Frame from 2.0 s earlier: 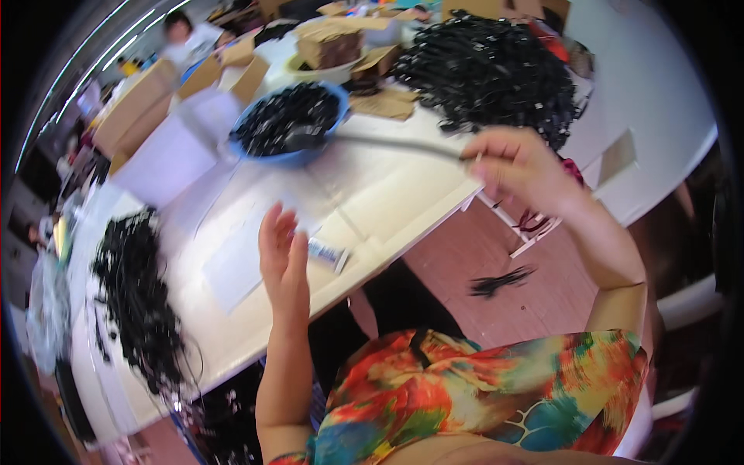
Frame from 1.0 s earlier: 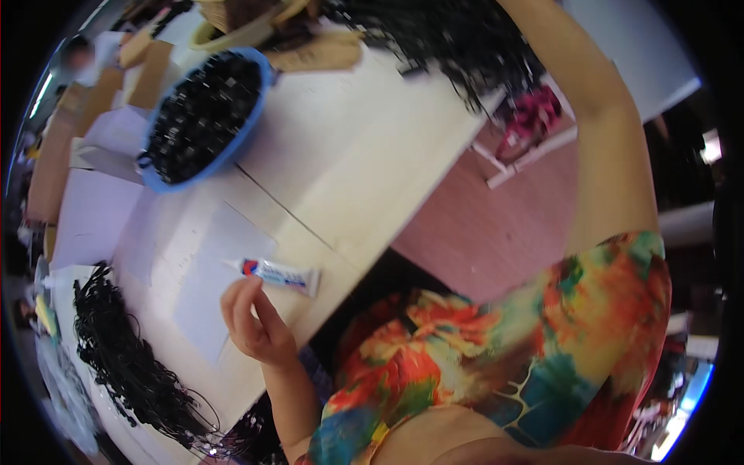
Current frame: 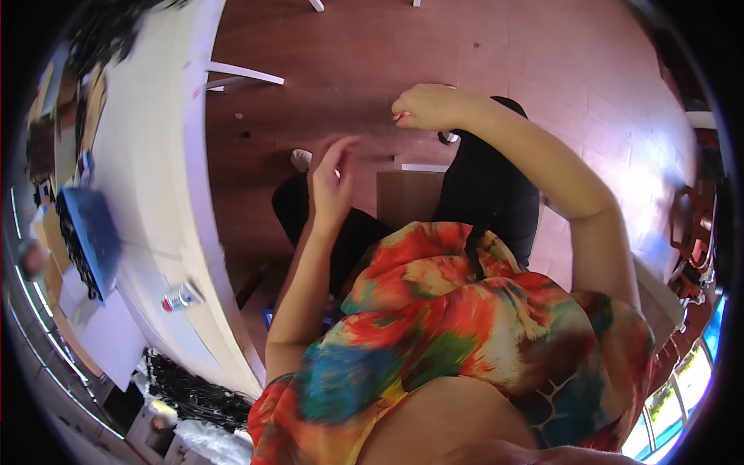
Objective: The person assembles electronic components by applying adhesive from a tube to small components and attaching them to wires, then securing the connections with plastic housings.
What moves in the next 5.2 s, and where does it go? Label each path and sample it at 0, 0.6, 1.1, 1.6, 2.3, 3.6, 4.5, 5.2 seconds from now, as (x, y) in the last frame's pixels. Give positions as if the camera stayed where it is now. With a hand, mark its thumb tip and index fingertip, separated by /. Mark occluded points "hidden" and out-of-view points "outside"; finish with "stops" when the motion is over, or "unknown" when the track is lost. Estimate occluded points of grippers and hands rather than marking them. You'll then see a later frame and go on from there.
small black plastic ring: (245, 135) (245, 135) (245, 135) (248, 136) (293, 144) (235, 322) (128, 232) (134, 258)
left hand: (351, 153)/(354, 140) (288, 145)/(283, 142) (260, 151)/(252, 152) (251, 140)/(238, 138) (305, 146)/(304, 148) (334, 302)/(286, 260) (231, 430)/(225, 432) (213, 415)/(220, 408)
right hand: (407, 123)/(402, 117) (442, 154)/(430, 136) (439, 147)/(429, 135) (429, 144)/(422, 132) (431, 133)/(422, 124) (268, 298)/(235, 281) (135, 200)/(122, 194) (144, 219)/(138, 219)

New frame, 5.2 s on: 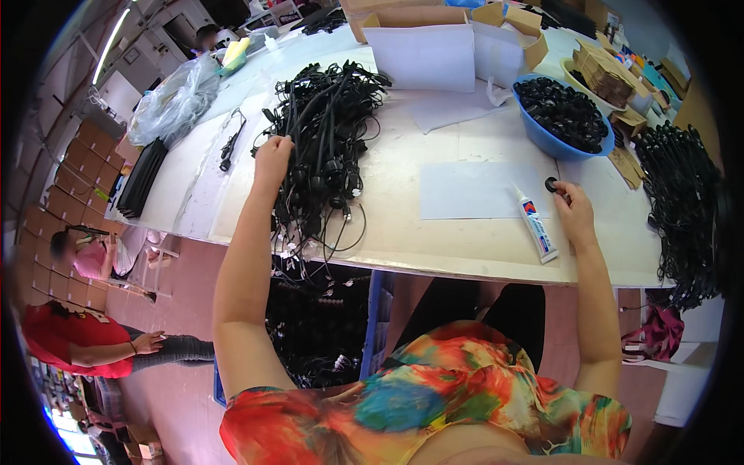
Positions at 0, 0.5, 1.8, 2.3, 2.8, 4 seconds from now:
black gooseneck lamp with cable: hidden hidden (273, 134) (196, 100) (472, 287) (486, 299)
left hand: (290, 139)/(293, 151) (300, 138)/(290, 144) (276, 138)/(272, 143) (194, 101)/(207, 99) (415, 272)/(417, 264) (459, 263)/(473, 222)
right hand: (560, 196)/(558, 186) (558, 196)/(556, 186) (558, 196)/(556, 187) (564, 187)/(569, 166) (553, 324)/(539, 286) (494, 331)/(493, 333)

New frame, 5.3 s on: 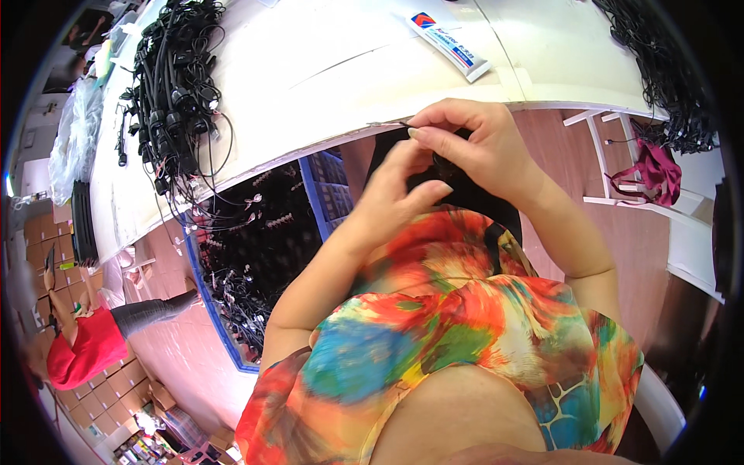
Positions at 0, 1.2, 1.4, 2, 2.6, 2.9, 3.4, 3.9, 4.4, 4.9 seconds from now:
black gooseneck lamp with cable: (444, 163) (427, 162) (425, 161) (427, 156) (431, 164) (427, 149) (429, 145) (334, 138) (349, 147) (395, 166)
white adhesive tube: (448, 45) (448, 45) (448, 45) (448, 45) (448, 45) (448, 45) (448, 45) (448, 45) (470, 94) (492, 193)
left hand: (434, 173)/(431, 141) (414, 156)/(414, 156) (408, 148)/(411, 150) (407, 137)/(414, 138) (417, 148)/(418, 152) (424, 151)/(423, 144) (457, 165)/(450, 139) (369, 128)/(366, 133) (393, 152)/(375, 144) (415, 183)/(418, 168)
right hand: (426, 135)/(419, 125) (437, 149)/(434, 142) (439, 146)/(435, 136) (450, 152)/(437, 145) (458, 158)/(443, 153) (450, 136)/(444, 122) (484, 164)/(487, 157) (461, 26)/(464, 12) (422, 63)/(451, 79) (450, 173)/(473, 195)

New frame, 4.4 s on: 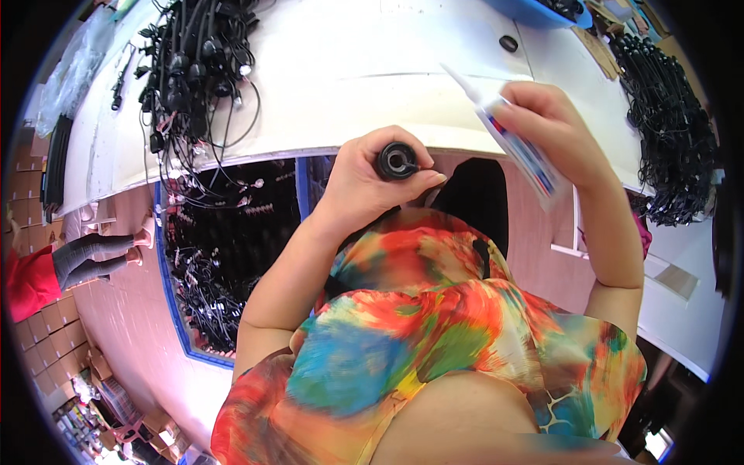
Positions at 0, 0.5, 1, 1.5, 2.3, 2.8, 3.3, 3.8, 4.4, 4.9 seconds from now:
black gooseneck lamp with cable: (396, 162) (430, 191) (432, 196) (429, 196) (428, 143) (411, 112) (441, 116) (456, 164) (401, 112) (354, 70)
white adhesive tube: (518, 149) (531, 242) (532, 255) (538, 255) (509, 191) (485, 83) stops
left hand: (437, 179)/(424, 167) (444, 211)/(453, 199) (447, 219)/(456, 204) (444, 220)/(455, 205) (465, 170)/(458, 152) (434, 146)/(438, 95) (513, 145)/(503, 77) (547, 212)/(535, 123) (415, 139)/(420, 82) (323, 79)/(382, 52)
right hand: (492, 110)/(504, 130) (499, 217)/(507, 238) (497, 223)/(500, 244) (495, 216)/(493, 242) (509, 164)/(509, 173) (477, 115)/(485, 108) (407, 198)/(401, 200) (409, 207)/(413, 205) (514, 57)/(514, 41) (440, 161)/(428, 121)

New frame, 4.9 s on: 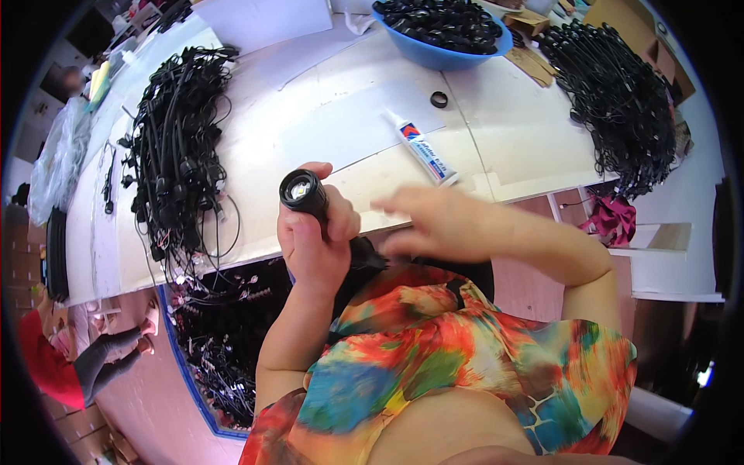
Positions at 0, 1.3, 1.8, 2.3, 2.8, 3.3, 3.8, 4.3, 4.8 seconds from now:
black gooseneck lamp with cable: (306, 198) (249, 204) (257, 212) (260, 219) (268, 226) (273, 213) (266, 214) (251, 206) (248, 197)
cardboard box of clear lenses with white flap: (263, 20) outside outside (254, 5) (268, 4) outside (275, 5) stops
handful of clear lenses: hidden hidden hidden hidden hidden (244, 14) outside (281, 26) (313, 80)
left hand: (284, 219)/(325, 169) (235, 214)/(274, 188) (237, 222)/(283, 203) (241, 228)/(288, 208) (249, 234)/(295, 217) (257, 224)/(297, 205) (250, 222)/(293, 204) (237, 214)/(276, 195) (232, 203)/(268, 182)
right hand: (396, 239)/(380, 205) outside (265, 18)/(279, 13) (270, 21)/outside (249, 21)/(250, 9) (256, 32)/(243, 22) outside outside (321, 90)/(317, 82)

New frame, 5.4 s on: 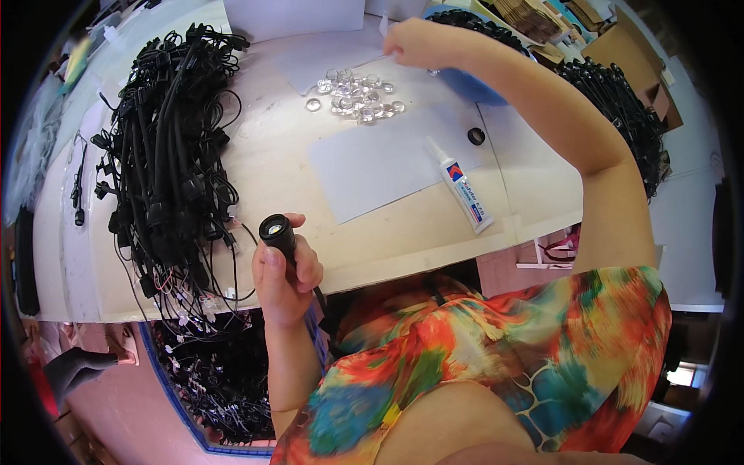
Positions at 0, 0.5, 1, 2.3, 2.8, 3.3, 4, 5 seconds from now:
black gooseneck lamp with cable: (280, 238) (285, 231) (296, 247) (313, 249) (296, 230) (310, 262) (364, 269) (459, 248)
single clear lens: hidden hidden hidden hidden hidden hidden (394, 100) (495, 176)
left hand: (265, 247)/(298, 217) (270, 243)/(302, 212) (289, 257)/(319, 229) (307, 264)/(335, 236) (285, 243)/(318, 217) (308, 281)/(326, 239) (370, 303)/(368, 235) (462, 270)/(473, 240)
right hand: (390, 65)/(384, 57) (426, 83)/(420, 74) outside outside outside (352, 101)/(348, 84) (402, 106)/(399, 97) (497, 181)/(496, 170)

